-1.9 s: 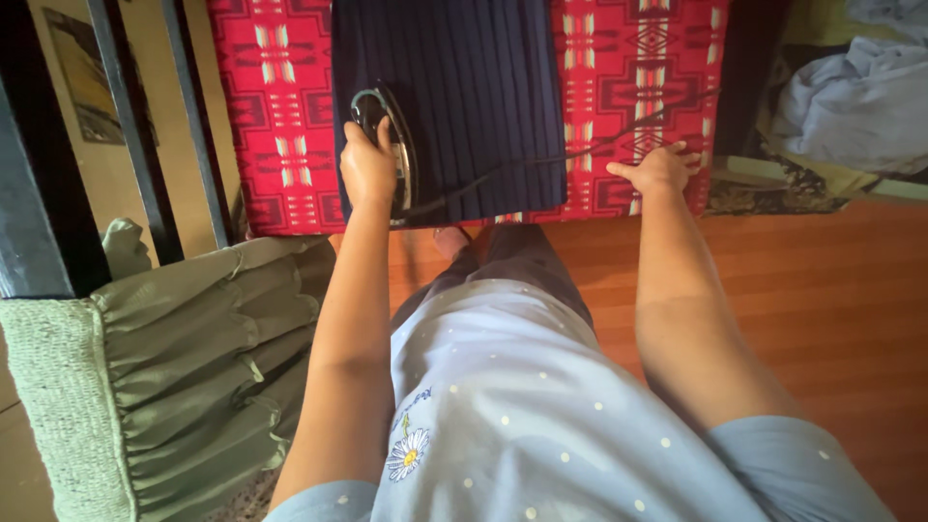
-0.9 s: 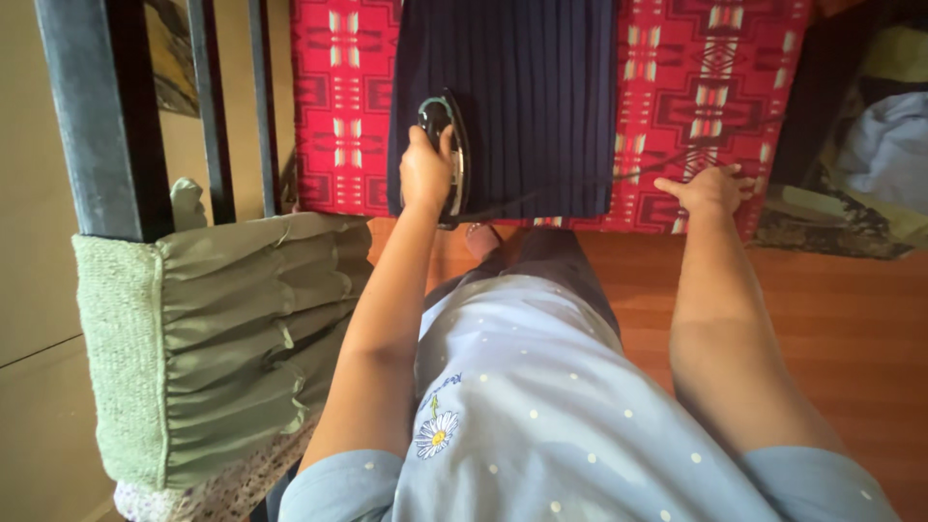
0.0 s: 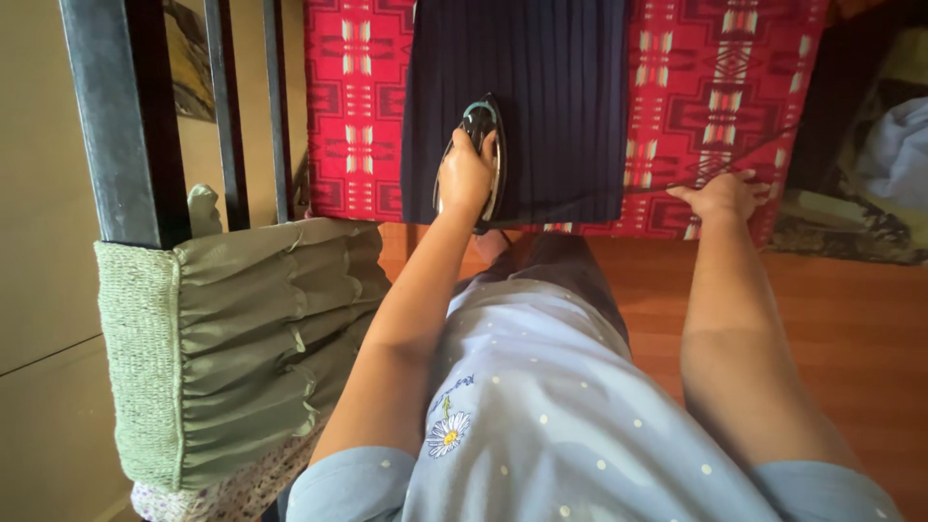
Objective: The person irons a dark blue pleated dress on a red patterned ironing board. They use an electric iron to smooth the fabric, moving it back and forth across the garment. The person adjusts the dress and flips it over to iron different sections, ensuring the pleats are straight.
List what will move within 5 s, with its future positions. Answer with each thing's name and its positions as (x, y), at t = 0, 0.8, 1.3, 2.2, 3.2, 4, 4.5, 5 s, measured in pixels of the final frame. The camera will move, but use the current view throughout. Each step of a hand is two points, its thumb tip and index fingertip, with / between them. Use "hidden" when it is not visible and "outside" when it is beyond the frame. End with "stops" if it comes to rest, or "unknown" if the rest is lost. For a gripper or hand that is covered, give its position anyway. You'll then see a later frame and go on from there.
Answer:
black and silver electric iron: (474, 161) (481, 151) (498, 149) (504, 120) (514, 128) (530, 91) (534, 104) (537, 125)
left hand: (493, 131)/(467, 136) (494, 119)/(466, 128) (512, 117)/(485, 128) (523, 86)/(497, 99) (535, 102)/(506, 111) (551, 52)/(523, 65) (557, 71)/(527, 79) (561, 93)/(530, 102)

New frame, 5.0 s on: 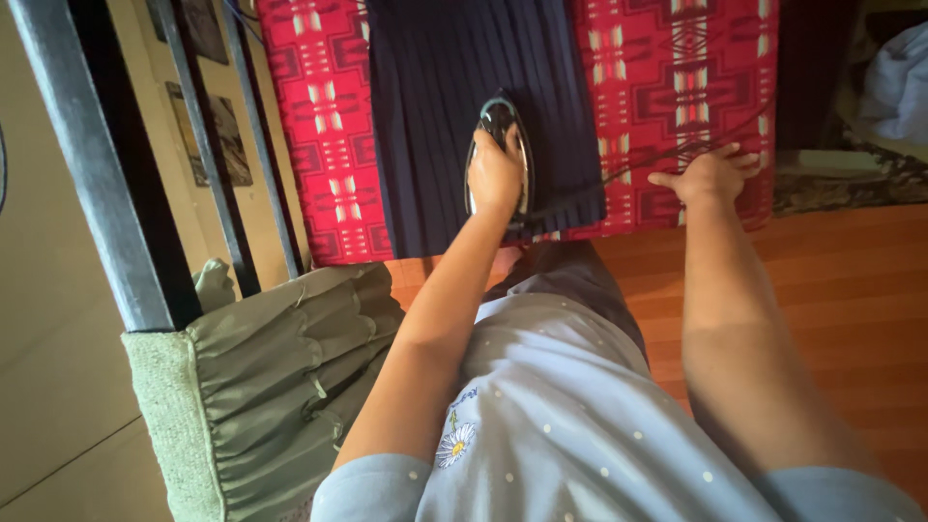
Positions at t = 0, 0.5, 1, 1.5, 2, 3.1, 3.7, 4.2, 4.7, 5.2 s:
black and silver electric iron: (499, 160) (502, 96) (506, 92) (506, 83) (511, 92) (523, 54) (528, 65) (521, 63) (529, 53) (543, 45)
left hand: (514, 126)/(489, 139) (513, 55)/(488, 73) (520, 49)/(495, 67) (521, 40)/(494, 58) (529, 52)/(501, 64) (538, 6)/(509, 25) (546, 20)/(518, 37) (544, 20)/(514, 36) (553, 10)/(521, 24) (568, 0)/(535, 15)

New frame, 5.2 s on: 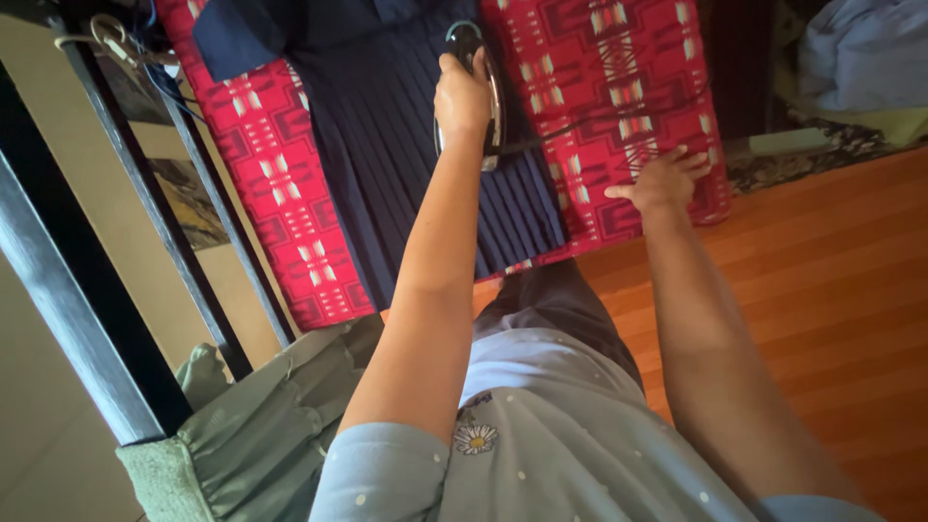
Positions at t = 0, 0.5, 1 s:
black and silver electric iron: (470, 94) (488, 145) (426, 206)
left hand: (481, 51)/(457, 68) (491, 96)/(465, 108) (429, 172)/(411, 187)

